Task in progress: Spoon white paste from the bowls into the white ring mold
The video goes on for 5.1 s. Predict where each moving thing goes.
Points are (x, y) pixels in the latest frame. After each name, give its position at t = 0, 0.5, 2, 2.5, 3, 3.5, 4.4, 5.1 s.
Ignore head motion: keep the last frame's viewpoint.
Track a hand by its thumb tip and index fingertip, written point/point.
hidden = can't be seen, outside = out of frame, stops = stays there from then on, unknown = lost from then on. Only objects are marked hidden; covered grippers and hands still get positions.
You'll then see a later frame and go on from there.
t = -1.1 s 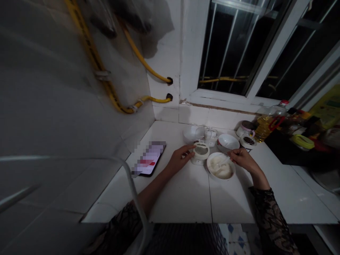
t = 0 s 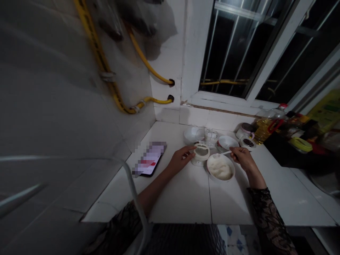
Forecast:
small white plastic spoon: (223, 154) (209, 152) (224, 158) (220, 153) (209, 152) (223, 152) (221, 163) (222, 158)
right hand: (229, 147)/(232, 155) (216, 148)/(217, 156) (227, 151)/(231, 159) (226, 147)/(229, 156) (217, 149)/(218, 156) (230, 146)/(234, 157) (221, 154)/(229, 164) (228, 151)/(232, 159)

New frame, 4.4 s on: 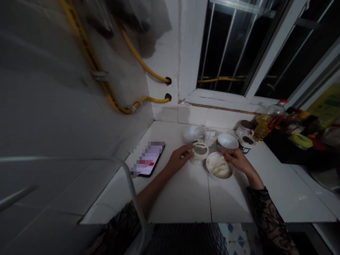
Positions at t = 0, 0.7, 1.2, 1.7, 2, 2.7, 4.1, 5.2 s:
small white plastic spoon: (220, 161) (222, 156) (218, 148) (209, 149) (222, 155) (217, 160) (218, 161) (222, 156)
right hand: (220, 153)/(228, 162) (227, 149)/(231, 157) (225, 142)/(227, 152) (218, 147)/(219, 155) (227, 148)/(235, 158) (220, 152)/(225, 161) (219, 154)/(226, 162) (226, 148)/(231, 157)

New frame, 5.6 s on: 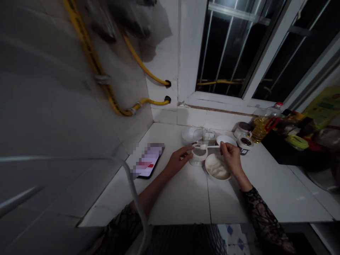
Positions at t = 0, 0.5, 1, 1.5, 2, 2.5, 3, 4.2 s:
small white plastic spoon: (211, 147) (217, 151) (218, 164) (221, 164) (218, 165) (222, 161) (218, 152) (217, 161)
right hand: (219, 143)/(219, 153) (226, 145)/(230, 156) (219, 156)/(227, 164) (221, 153)/(229, 163) (219, 157)/(226, 166) (224, 153)/(229, 162) (224, 145)/(227, 155) (219, 155)/(227, 163)

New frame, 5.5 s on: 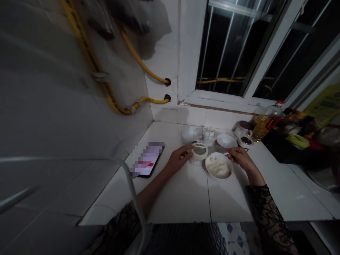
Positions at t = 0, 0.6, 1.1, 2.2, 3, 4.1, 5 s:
small white plastic spoon: (221, 157) (206, 152) (222, 159) (220, 161) (221, 159) (209, 149) (218, 161)
right hand: (225, 149)/(229, 157) (212, 149)/(214, 156) (224, 153)/(234, 159) (221, 153)/(230, 160) (224, 150)/(231, 158) (217, 147)/(220, 156) (218, 153)/(227, 161)

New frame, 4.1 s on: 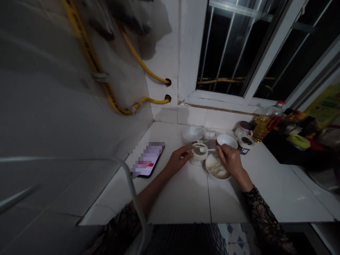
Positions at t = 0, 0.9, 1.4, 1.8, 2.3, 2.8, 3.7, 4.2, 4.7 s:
small white plastic spoon: (209, 149) (218, 162) (221, 160) (219, 150) (208, 149) (220, 161) (221, 159) (222, 157) (218, 147)
right hand: (218, 147)/(220, 156) (219, 154)/(227, 162) (224, 149)/(229, 159) (226, 142)/(229, 152) (214, 148)/(215, 154) (224, 153)/(231, 161) (224, 150)/(230, 159) (226, 148)/(231, 157) (225, 141)/(227, 151)

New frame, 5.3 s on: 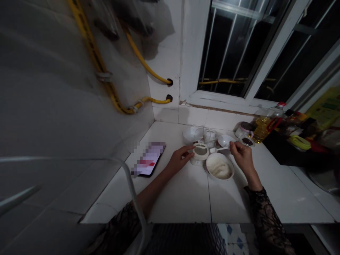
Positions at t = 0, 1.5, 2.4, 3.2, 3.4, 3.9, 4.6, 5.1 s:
small white plastic spoon: (220, 149) (222, 157) (212, 146) (219, 164) (220, 165) (221, 160) (217, 150) (212, 150)
right hand: (229, 144)/(232, 154) (225, 149)/(230, 159) (221, 141)/(221, 152) (220, 156)/(229, 163) (218, 157)/(228, 164) (224, 151)/(230, 161) (224, 143)/(227, 153) (220, 147)/(222, 156)

